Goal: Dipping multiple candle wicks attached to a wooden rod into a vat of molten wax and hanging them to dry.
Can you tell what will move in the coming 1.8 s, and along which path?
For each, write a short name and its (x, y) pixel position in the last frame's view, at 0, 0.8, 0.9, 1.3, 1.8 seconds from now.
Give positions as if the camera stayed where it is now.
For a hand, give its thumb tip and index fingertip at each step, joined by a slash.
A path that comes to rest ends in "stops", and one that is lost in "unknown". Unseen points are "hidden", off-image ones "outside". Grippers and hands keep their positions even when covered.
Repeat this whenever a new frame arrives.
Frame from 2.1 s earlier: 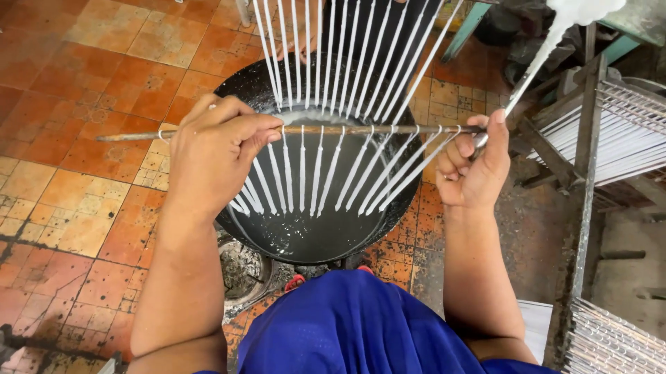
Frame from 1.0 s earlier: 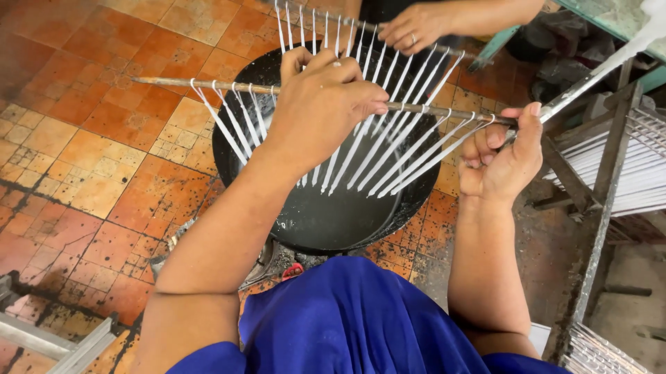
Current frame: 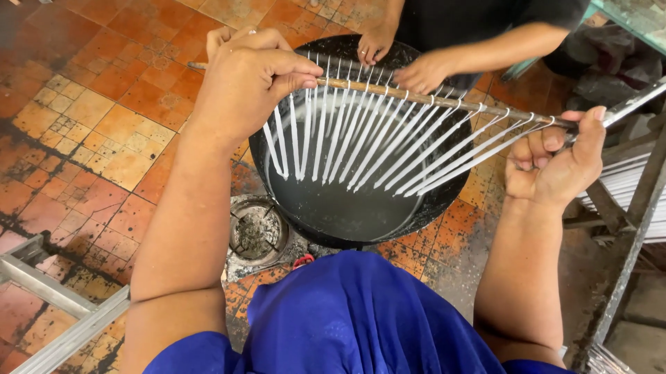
wooden rod with white candle wicks: (380, 90) (436, 82) (440, 84) (424, 85) (417, 78)
wax-coated metal ladle: (635, 102) (652, 141) (655, 137) (631, 128) (650, 108)
left hand: (313, 77)/(320, 75) (279, 74)/(285, 75) (277, 74)/(285, 76) (278, 61)/(287, 63) (239, 35)/(237, 29)
right hand: (602, 112)/(568, 122) (662, 122)/(650, 118) (661, 124)/(651, 120) (659, 105)/(628, 116) (649, 100)/(612, 111)

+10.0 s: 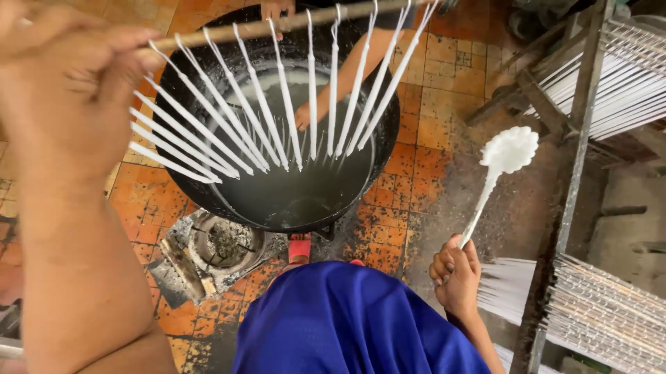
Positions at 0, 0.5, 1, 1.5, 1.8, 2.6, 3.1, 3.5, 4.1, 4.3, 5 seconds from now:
wooden rod with white candle wicks: (213, 37) (257, 95) (271, 124) (272, 128) (273, 124) (268, 105) (250, 48) (241, 46) (242, 57) (226, 60) (205, 43)
wax-coated metal ladle: (489, 185) (475, 184) (467, 179) (463, 179) (461, 178) (468, 181) (480, 171) (483, 165) (523, 9) outside outside
left hand: (150, 39)/(155, 28) (214, 100)/(216, 93) (244, 129)/(242, 127) (254, 133)/(253, 130) (255, 127)/(257, 127) (246, 112)/(248, 109) (216, 52)/(213, 51) (207, 46)/(200, 44) (194, 59)/(192, 53) (183, 62)/(182, 58) (149, 49)/(133, 13)
right hand: (451, 243)/(452, 245) (436, 238)/(437, 239) (429, 233)/(433, 235) (424, 233)/(427, 234) (417, 231)/(421, 237) (423, 235)/(427, 237) (436, 230)/(440, 233) (444, 226)/(442, 217) (499, 44)/(466, 52) (495, 15)/(460, 32) outside/(479, 23)

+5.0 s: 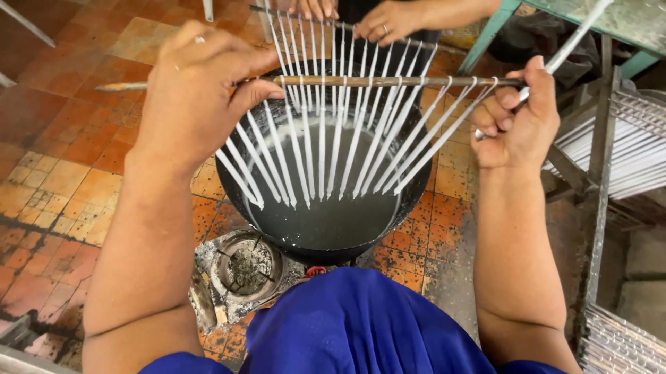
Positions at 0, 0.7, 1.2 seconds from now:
wooden rod with white candle wicks: (312, 81) (317, 92) (319, 112)
wax-coated metal ladle: (567, 48) (557, 61) (533, 86)
left hand: (278, 81)/(273, 57) (244, 95)/(246, 83) (285, 113)/(285, 109)
right hand: (536, 63)/(518, 81) (529, 72)/(515, 91) (521, 89)/(495, 99)

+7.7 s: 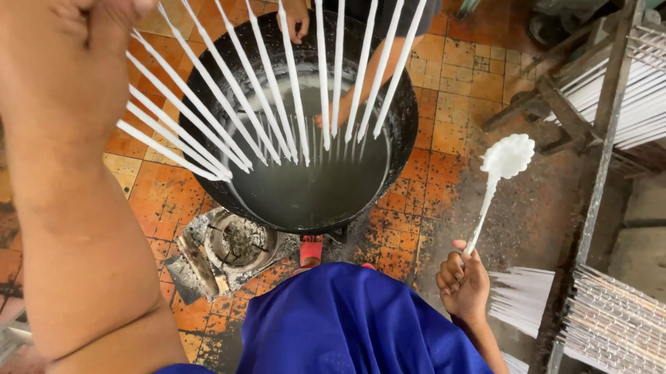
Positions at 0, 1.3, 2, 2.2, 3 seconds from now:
wooden rod with white candle wicks: (250, 62) (303, 126) (304, 126) (301, 112) outside
wax-coated metal ladle: (491, 188) (484, 190) (481, 196) (492, 200) (533, 226)
left hand: outside/(141, 30) (282, 129)/(283, 129) (287, 128)/(288, 128) (280, 116)/(281, 116) outside/(230, 4)
right hand: (466, 254)/(456, 244) (445, 249)/(439, 248) (437, 251)/(431, 251) (446, 256)/(439, 256) (489, 287)/(483, 289)

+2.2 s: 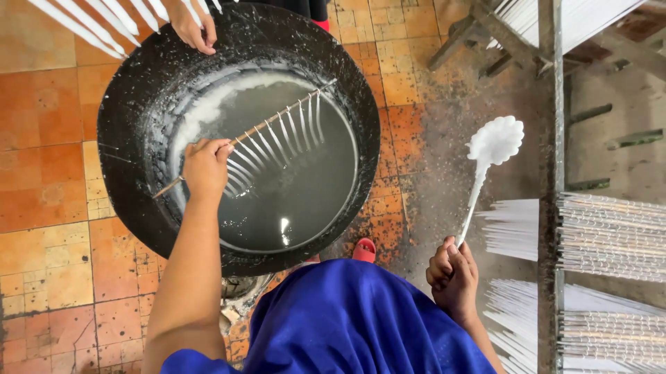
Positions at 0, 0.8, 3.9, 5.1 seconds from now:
wooden rod with white candle wicks: (248, 133) (137, 66) outside outside
wax-coated metal ladle: (480, 177) (528, 195) outside outside
left hand: (227, 146)/(228, 144) (106, 84)/(115, 86) outside outside
right hand: (451, 246)/(445, 248) (500, 263)/(496, 268) outside outside

